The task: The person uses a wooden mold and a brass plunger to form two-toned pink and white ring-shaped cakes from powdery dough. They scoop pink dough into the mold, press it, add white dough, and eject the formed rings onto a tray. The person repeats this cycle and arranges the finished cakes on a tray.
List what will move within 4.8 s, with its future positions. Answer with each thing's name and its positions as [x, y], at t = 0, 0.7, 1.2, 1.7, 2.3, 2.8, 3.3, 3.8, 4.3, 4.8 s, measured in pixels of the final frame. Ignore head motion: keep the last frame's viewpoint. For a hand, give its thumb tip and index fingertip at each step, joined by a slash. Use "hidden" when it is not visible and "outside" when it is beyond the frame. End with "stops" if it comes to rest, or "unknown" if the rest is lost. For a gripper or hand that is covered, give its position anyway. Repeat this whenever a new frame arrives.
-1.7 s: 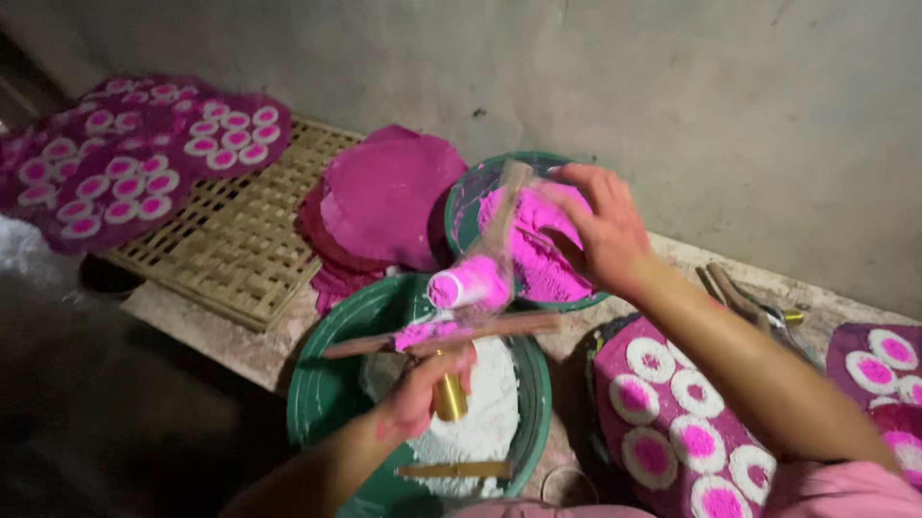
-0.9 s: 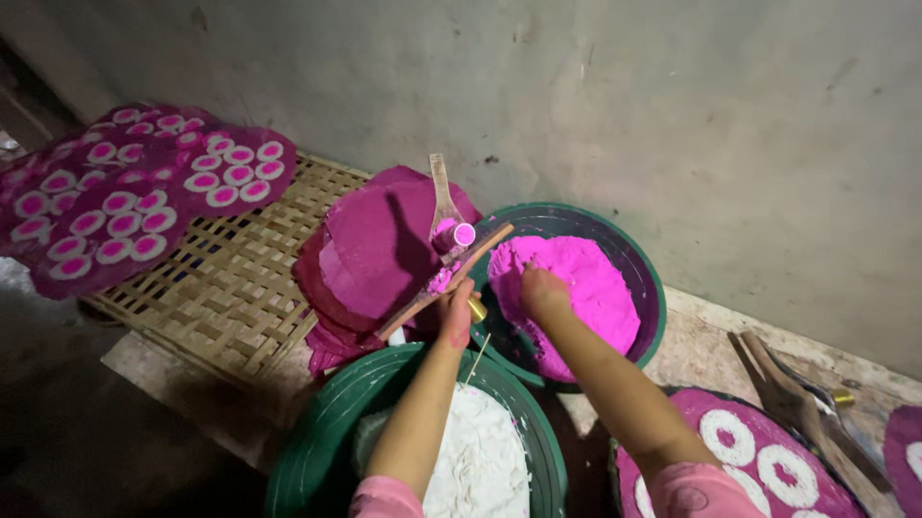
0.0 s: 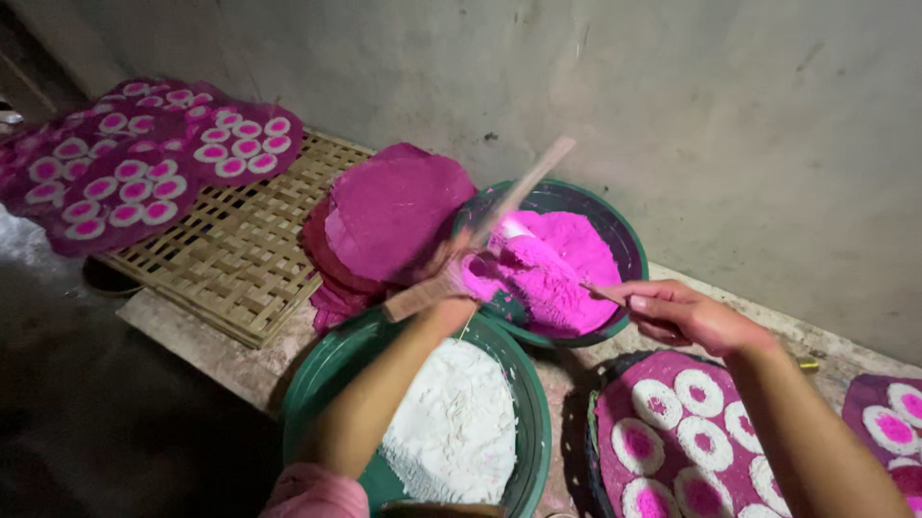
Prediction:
wooden dough press with brass tube: [473, 268] [463, 340] [461, 308] [465, 311] [463, 354] [481, 360] [453, 309] [449, 293] [480, 300] [481, 309]
wooden spatula for pink dough: [594, 291] [557, 370] [495, 385] [546, 356] [541, 383] [536, 388] [500, 392] [564, 335] [600, 299] [613, 313]
left hand: [504, 274]/[500, 248] [475, 367]/[471, 343] [476, 328]/[466, 295] [476, 335]/[458, 285] [483, 391]/[476, 359] [496, 388]/[486, 353] [472, 335]/[443, 278] [447, 332]/[459, 308] [469, 345]/[482, 328] [483, 349]/[484, 298]
right hand: [627, 303]/[599, 298] [643, 409]/[600, 369] [551, 422]/[534, 387] [581, 388]/[559, 363] [618, 414]/[582, 375] [573, 411]/[554, 379] [529, 421]/[509, 381] [584, 362]/[568, 334] [606, 318]/[593, 288] [645, 338]/[615, 320]

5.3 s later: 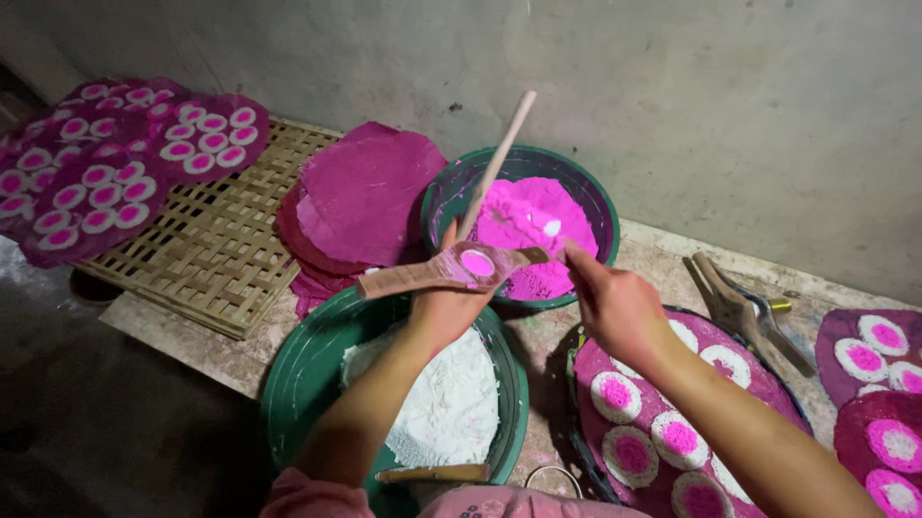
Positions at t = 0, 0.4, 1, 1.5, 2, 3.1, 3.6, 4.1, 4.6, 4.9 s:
wooden dough press with brass tube: [473, 256] [475, 241] [463, 261] [447, 256] [364, 204] [588, 504] [759, 460] outside [773, 481] [765, 485]
wooden spatula for pink dough: [555, 248] [552, 237] [571, 250] [568, 284] [580, 237] [570, 272] stops
pink round cloth with ten ring cakes: [677, 424] [677, 424] [677, 424] [677, 424] [677, 424] [677, 424] [677, 424] [678, 413] [698, 423] [698, 423]
left hand: [500, 276]/[452, 215] [490, 270]/[455, 205] [444, 304]/[466, 269] [434, 297]/[454, 253] [382, 239]/[384, 235] outside/[598, 483] [640, 479]/[617, 422] [583, 454]/[557, 408] [630, 365]/[651, 346] [670, 405]/[704, 379]
right hand: [574, 281]/[566, 242] [580, 271]/[552, 234] [595, 274]/[585, 251] [605, 293]/[585, 273] [591, 246]/[574, 223] outside outside outside outside outside

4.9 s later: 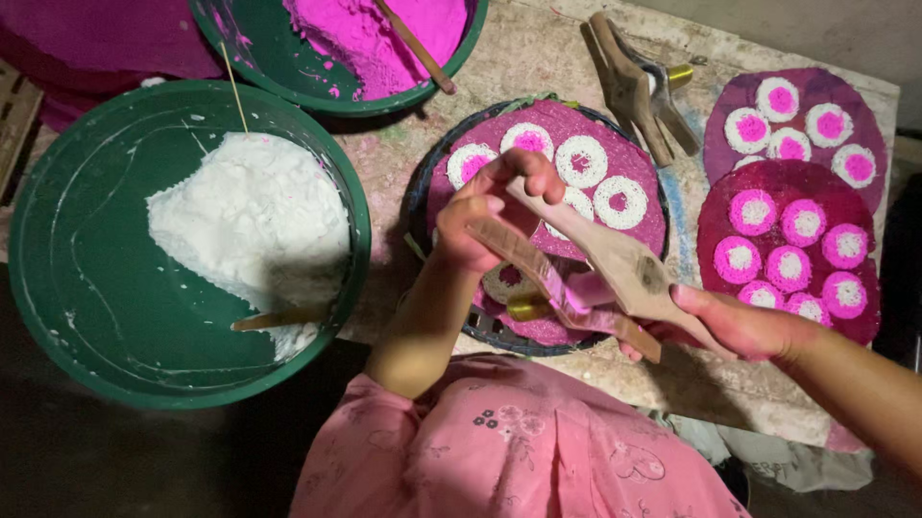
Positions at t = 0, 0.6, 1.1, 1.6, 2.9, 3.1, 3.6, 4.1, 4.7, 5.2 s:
wooden dough press with brass tube: [598, 273] [556, 250] [569, 264] [633, 274] [693, 242] [680, 223] [622, 184] [642, 170] [678, 171] [680, 135]
left hand: [487, 205]/[531, 167] [443, 162]/[464, 164] [461, 170]/[489, 159] [542, 168]/[565, 172] [610, 127]/[630, 141] [612, 105]/[634, 121] [530, 74]/[556, 91] [554, 50]/[594, 58] [594, 70]/[611, 88] [607, 20]/[625, 33]
right hand: [674, 291]/[624, 324] [606, 272]/[585, 302] [633, 305]/[591, 319] [674, 313]/[656, 343] [716, 276]/[695, 301] [715, 259]/[677, 280] [660, 209]/[640, 235] [695, 201]/[646, 230] [713, 195]/[696, 220] [720, 165]/[681, 202]

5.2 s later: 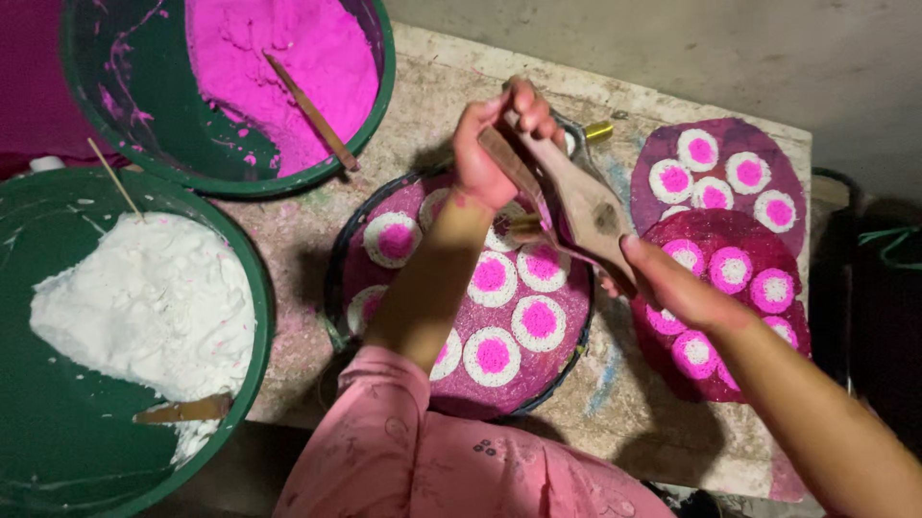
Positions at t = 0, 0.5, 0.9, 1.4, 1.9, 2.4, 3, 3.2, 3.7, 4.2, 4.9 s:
wooden dough press with brass tube: [579, 213] [529, 193] [515, 199] [647, 400] [587, 444] stops
pink round cloth with ten ring cakes: [468, 295] [468, 295] [468, 295] [468, 295] [468, 295] [461, 293] [452, 281] [450, 279] [603, 295] [729, 413] [704, 374]
left hand: [492, 104]/[512, 116] [434, 103]/[457, 115] [418, 88]/[476, 102] [322, 302]/[324, 282] [350, 282]/[335, 261] [353, 278]/[340, 262] [349, 281]/[342, 268] [348, 276]/[342, 265] [547, 280]/[546, 261] [710, 349]/[710, 341] [591, 301]/[604, 281]
right hand: [625, 237]/[596, 269] [568, 212]/[572, 233] [567, 240]/[552, 239] [615, 443]/[642, 431] [569, 491]/[618, 482] [595, 280]/[595, 263] [559, 225]/[565, 224] [569, 229]/[569, 226] [811, 333]/[807, 321] outside [830, 430]/[843, 420]

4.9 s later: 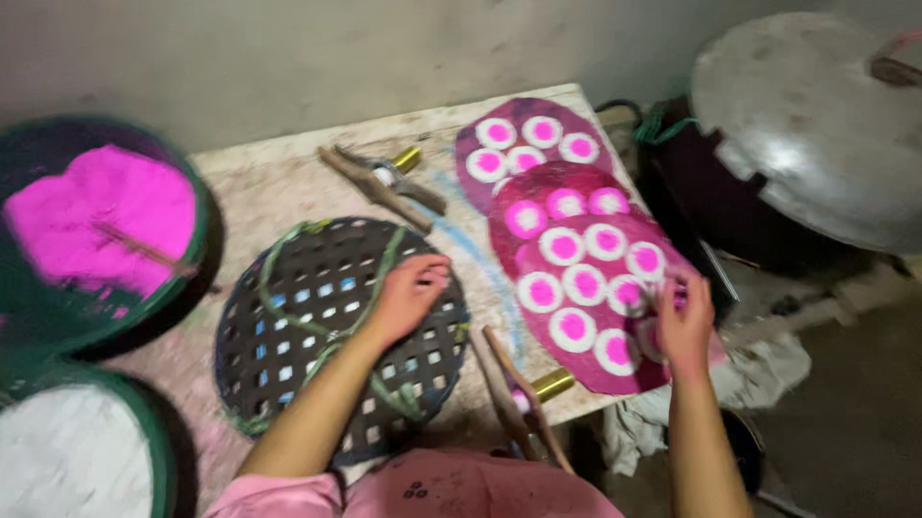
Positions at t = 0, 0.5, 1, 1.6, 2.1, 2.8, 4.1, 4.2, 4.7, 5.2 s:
plain pink round cloth: outside outside outside outside outside outside [332, 328] [330, 326] [322, 333] [313, 339]
left hand: [440, 281]/[442, 261] [212, 483]/[202, 460] outside outside outside outside [267, 391]/[206, 374] [268, 392]/[209, 372] [262, 393]/[207, 370] [260, 490]/[243, 468]
right hand: [662, 284]/[667, 271] [365, 354]/[356, 338] [86, 479]/[69, 479] [262, 439]/[256, 434] [321, 426]/[317, 418] [314, 337]/[311, 307] [361, 405]/[346, 387] [347, 437]/[331, 421] [343, 441]/[341, 429] [512, 510]/[497, 478]

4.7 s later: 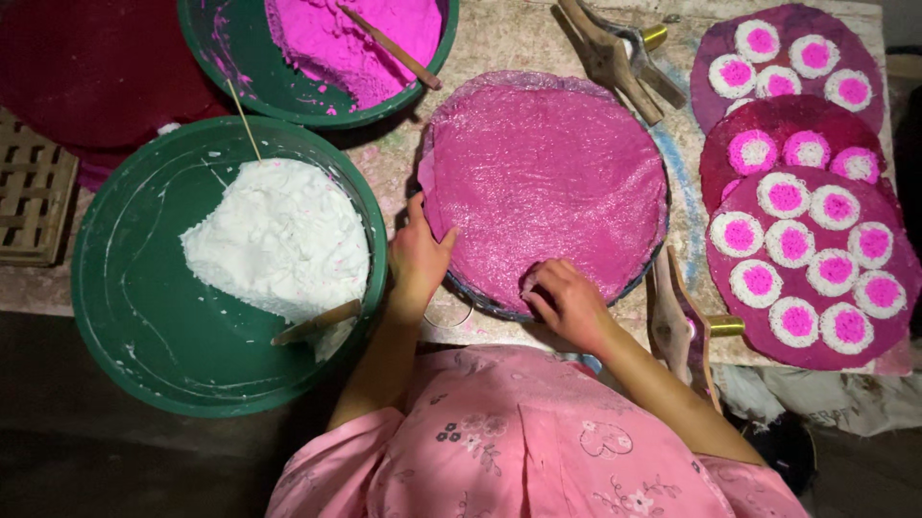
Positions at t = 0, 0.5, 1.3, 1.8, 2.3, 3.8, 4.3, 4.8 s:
wooden dough press with brass tube: [684, 325] [684, 325] [684, 325] [700, 326] [546, 242] [532, 219] [684, 175] [706, 172]
small white plastic ring: [448, 304] [454, 315] [464, 334] [505, 242] hidden [502, 249] [506, 243] [485, 170]
left hand: [456, 230]/[418, 190] [429, 310]/[421, 287] [440, 315]/[437, 304] [479, 236]/[472, 229] [417, 146]/[478, 144] [416, 169]/[449, 177] [518, 281]/[484, 207] [520, 216]/[474, 125]
right hand: [533, 298]/[533, 287] [614, 418]/[604, 388] [623, 394]/[639, 373] [684, 377]/[712, 363] [608, 260]/[587, 294] [576, 216]/[591, 226] [743, 228]/[687, 257] [720, 249]/[681, 263]

